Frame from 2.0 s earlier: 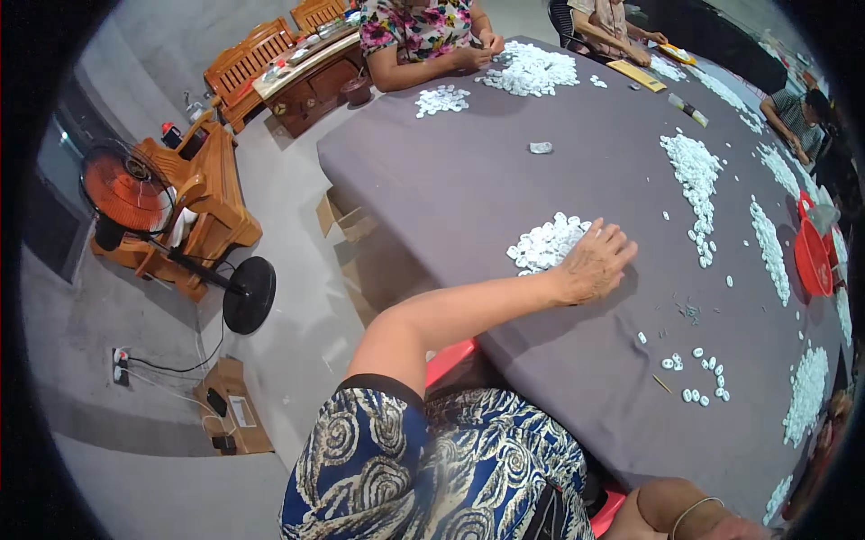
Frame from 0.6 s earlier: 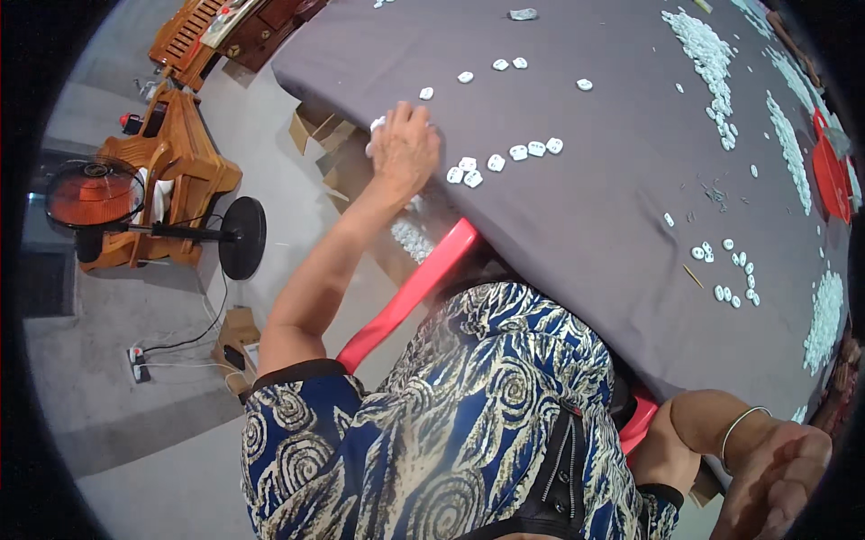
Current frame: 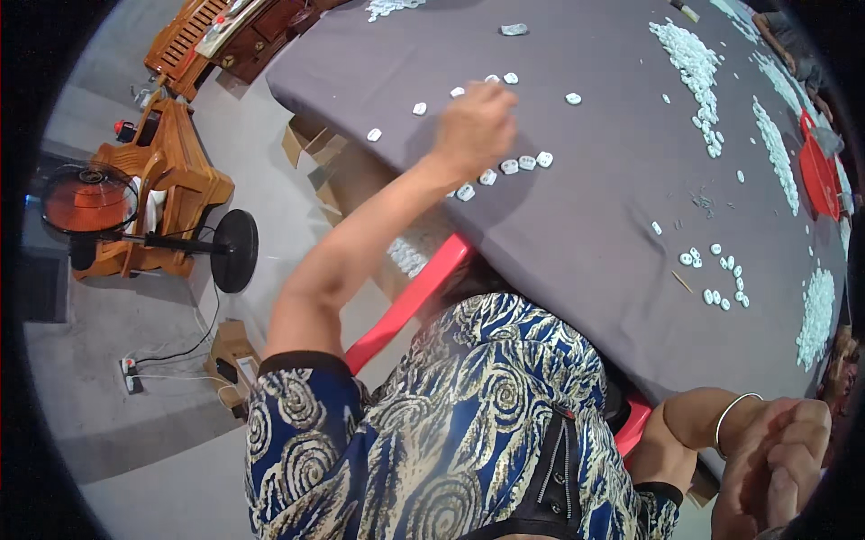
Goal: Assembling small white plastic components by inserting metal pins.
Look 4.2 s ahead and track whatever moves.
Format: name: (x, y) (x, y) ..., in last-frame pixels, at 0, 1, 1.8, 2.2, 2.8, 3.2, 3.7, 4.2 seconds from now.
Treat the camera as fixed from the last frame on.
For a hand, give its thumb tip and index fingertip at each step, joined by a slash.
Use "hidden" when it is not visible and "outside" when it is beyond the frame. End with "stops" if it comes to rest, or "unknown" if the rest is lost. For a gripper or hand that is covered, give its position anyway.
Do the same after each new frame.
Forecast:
small bunch of white plastic cord locks: (506, 169) (506, 169) (431, 185) (408, 192) hidden hidden hidden hidden
left hand: (512, 121)/(513, 105) (384, 150)/(383, 140) (511, 169)/(517, 165) (403, 181)/(404, 177) (554, 202)/(566, 193) (580, 272)/(614, 245) (493, 279)/(519, 249) (646, 204)/(659, 194)
right hand: outside/(769, 486) (797, 471)/(800, 410) (766, 234)/(766, 242) (725, 259)/(725, 256) (613, 290)/(628, 260) (562, 333)/(560, 303) (663, 250)/(666, 242) (652, 238)/(654, 232)

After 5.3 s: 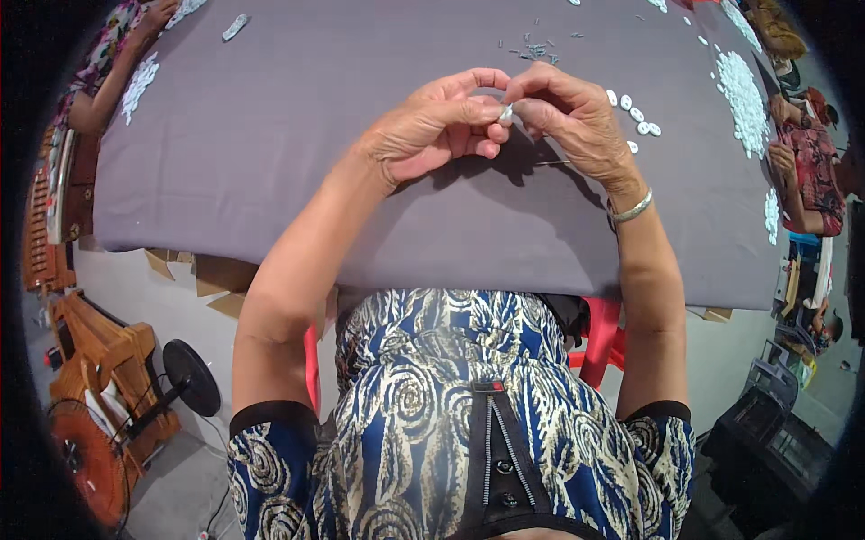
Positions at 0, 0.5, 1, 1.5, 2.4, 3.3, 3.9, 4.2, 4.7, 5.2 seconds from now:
white two-hole plastic insert: (506, 115) (500, 99) (497, 92) (459, 75) (504, 99) (507, 107) (498, 105) (487, 92) stops
white oval plastic shell: (548, 129) (548, 129) (548, 129) (548, 129) (548, 129) (548, 129) (548, 129) (548, 129) (549, 128) (543, 104)
small metal spring pin: hidden hidden (485, 74) hidden hidden hidden hidden (483, 76) (489, 84) (494, 92)
small metal spring pin: hidden hidden hidden (524, 80) hidden (511, 98) (499, 93) (491, 80) stops
left hand: (499, 102)/(513, 87) (493, 101)/(494, 67) (493, 90)/(487, 62) (458, 74)/(443, 51) (503, 99)/(493, 67) (505, 111)/(497, 72) (497, 102)/(479, 74) (486, 92)/(468, 68) stops
right hand: (517, 104)/(508, 102) (511, 89)/(510, 100) (523, 81)/(519, 87) (536, 83)/(538, 78) (529, 78)/(518, 73) (511, 89)/(507, 95) (504, 93)/(507, 92) (571, 66)/(567, 69) (554, 131)/(558, 114) (554, 106)/(550, 96)

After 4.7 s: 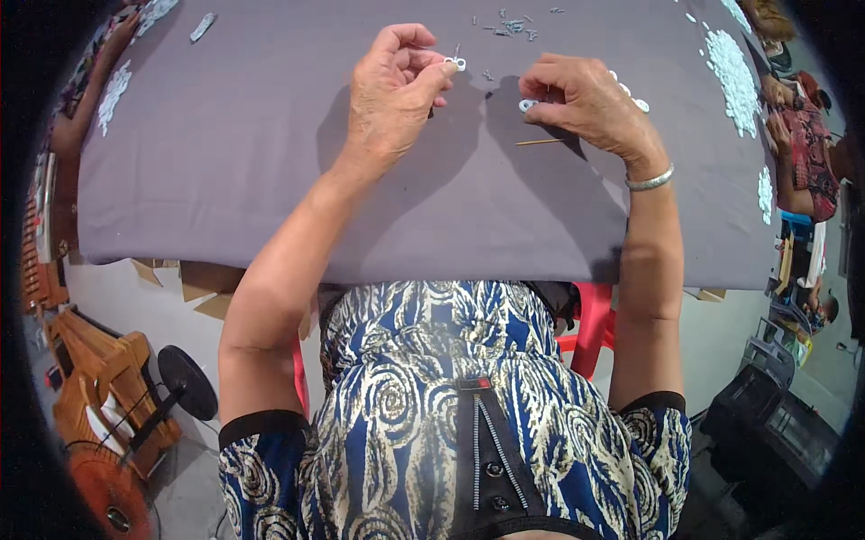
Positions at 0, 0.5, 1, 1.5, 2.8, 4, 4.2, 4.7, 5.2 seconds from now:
white two-hole plastic insert: (456, 63) (457, 67) (483, 92) (482, 97) (484, 90) hidden hidden hidden hidden
white oval plastic shell: (528, 105) (521, 81) (497, 69) (490, 74) (481, 79) hidden hidden hidden hidden
small metal spring pin: (461, 62) (468, 71) (475, 79) (474, 82) hidden hidden hidden hidden hidden
small metal spring pin: (458, 51) (462, 55) (490, 81) (488, 85) hidden hidden hidden hidden hidden
left hand: (452, 64)/(436, 41) (456, 65)/(437, 44) (480, 91)/(474, 67) (479, 94)/(476, 69) (474, 84)/(470, 60) (471, 74)/(493, 49) (450, 51)/(490, 79) (437, 34)/(473, 64) (428, 82)/(422, 84)
right hand: (535, 109)/(538, 91) (534, 83)/(529, 73) (508, 62)/(495, 64) (503, 66)/(491, 67) (490, 94)/(482, 70) (448, 113)/(458, 96) (435, 111)/(433, 98) (425, 102)/(434, 94) (435, 110)/(464, 101)

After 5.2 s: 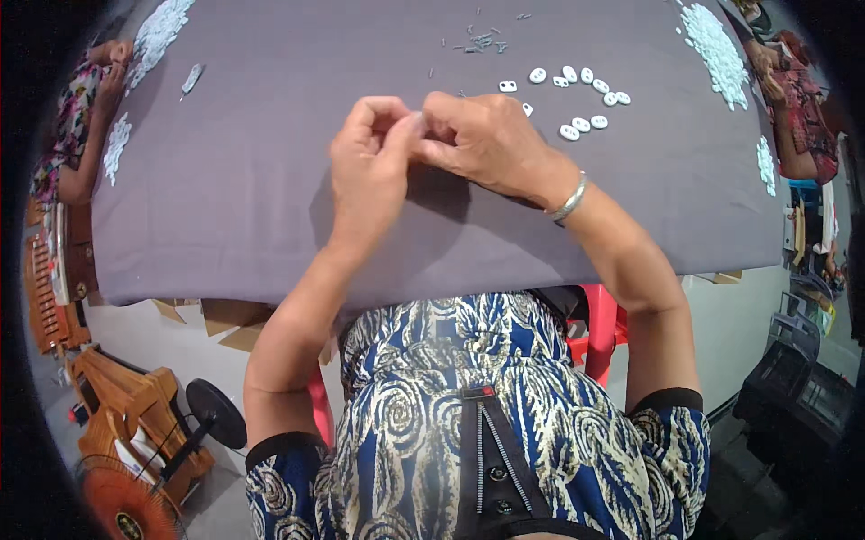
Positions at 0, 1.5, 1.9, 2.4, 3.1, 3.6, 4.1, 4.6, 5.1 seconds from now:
white two-hole plastic insert: (507, 86) (461, 103) (456, 98) (441, 97) (403, 81) (412, 81) (426, 88) (437, 93) (440, 94)
small metal spring pin: hidden hidden hidden hidden (457, 61) (432, 60) (439, 76) (441, 83) (441, 85)
left hand: (406, 111)/(401, 113) (451, 103)/(442, 74) (453, 103)/(448, 75) (441, 100)/(426, 74) (406, 78)/(386, 57) (412, 82)/(392, 62) (425, 86)/(410, 66) (434, 95)/(418, 72) (437, 97)/(422, 70)
right hand: (417, 136)/(445, 123) (472, 89)/(456, 89) (465, 85)/(459, 91) (457, 88)/(453, 98) (464, 59)/(471, 60) (436, 64)/(458, 66) (449, 59)/(447, 61) (443, 71)/(441, 76) (440, 73)/(441, 81)

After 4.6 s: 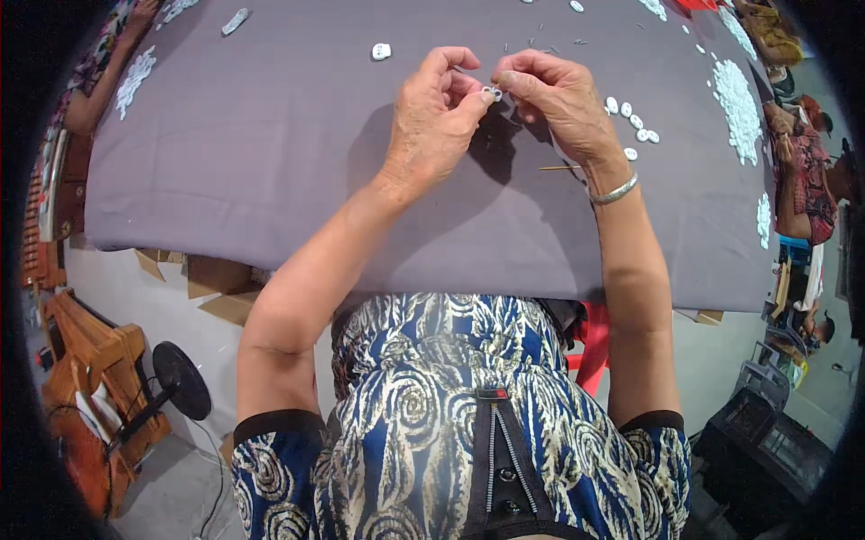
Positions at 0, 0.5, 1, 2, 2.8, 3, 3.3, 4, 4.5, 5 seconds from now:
white two-hole plastic insert: (492, 93) (494, 94) (486, 95) (485, 91) (484, 92) (489, 93) (494, 95) (492, 94) (497, 98) (516, 118)
white oval plastic shell: hidden hidden hidden (601, 156) (575, 146) (559, 126) (527, 98) (523, 135) (528, 118) (529, 96)
small metal spring pin: (496, 85) (495, 86) (489, 86) (488, 80) (486, 81) (492, 83) (497, 85) (494, 83) (500, 86) (521, 109)
left hand: (487, 94)/(475, 69) (488, 97)/(478, 68) (485, 98)/(475, 68) (484, 92)/(473, 69) (483, 91)/(473, 72) (487, 95)/(480, 73) (492, 98)/(482, 73) (490, 97)/(481, 73) (496, 100)/(486, 74) (512, 118)/(507, 92)
right hand: (502, 74)/(497, 79) (498, 75)/(495, 83) (491, 80)/(491, 87) (594, 117)/(596, 115) (582, 147)/(593, 140) (565, 129)/(573, 120) (538, 104)/(532, 88) (532, 135)/(529, 120) (535, 118)/(533, 111) (540, 90)/(526, 89)

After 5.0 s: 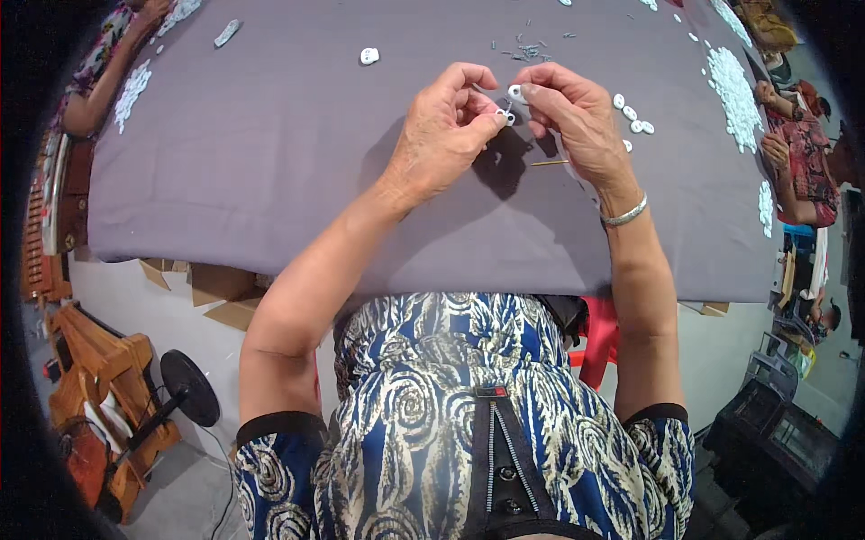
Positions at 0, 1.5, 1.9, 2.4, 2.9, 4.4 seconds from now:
white two-hole plastic insert: (506, 116) (499, 116) (502, 116) (506, 122) (498, 123) (488, 132)
white oval plastic shell: (518, 93) (499, 103) (502, 103) (505, 113) (501, 118) (485, 127)
left hand: (501, 116)/(495, 90) (495, 110)/(486, 86) (495, 113)/(487, 88) (489, 114)/(493, 95) (487, 106)/(487, 88) (454, 69)/(522, 91)
right hand: (528, 86)/(514, 86) (505, 104)/(497, 101) (502, 130)/(499, 91) (489, 134)/(503, 109) (482, 138)/(504, 118) (464, 146)/(485, 133)

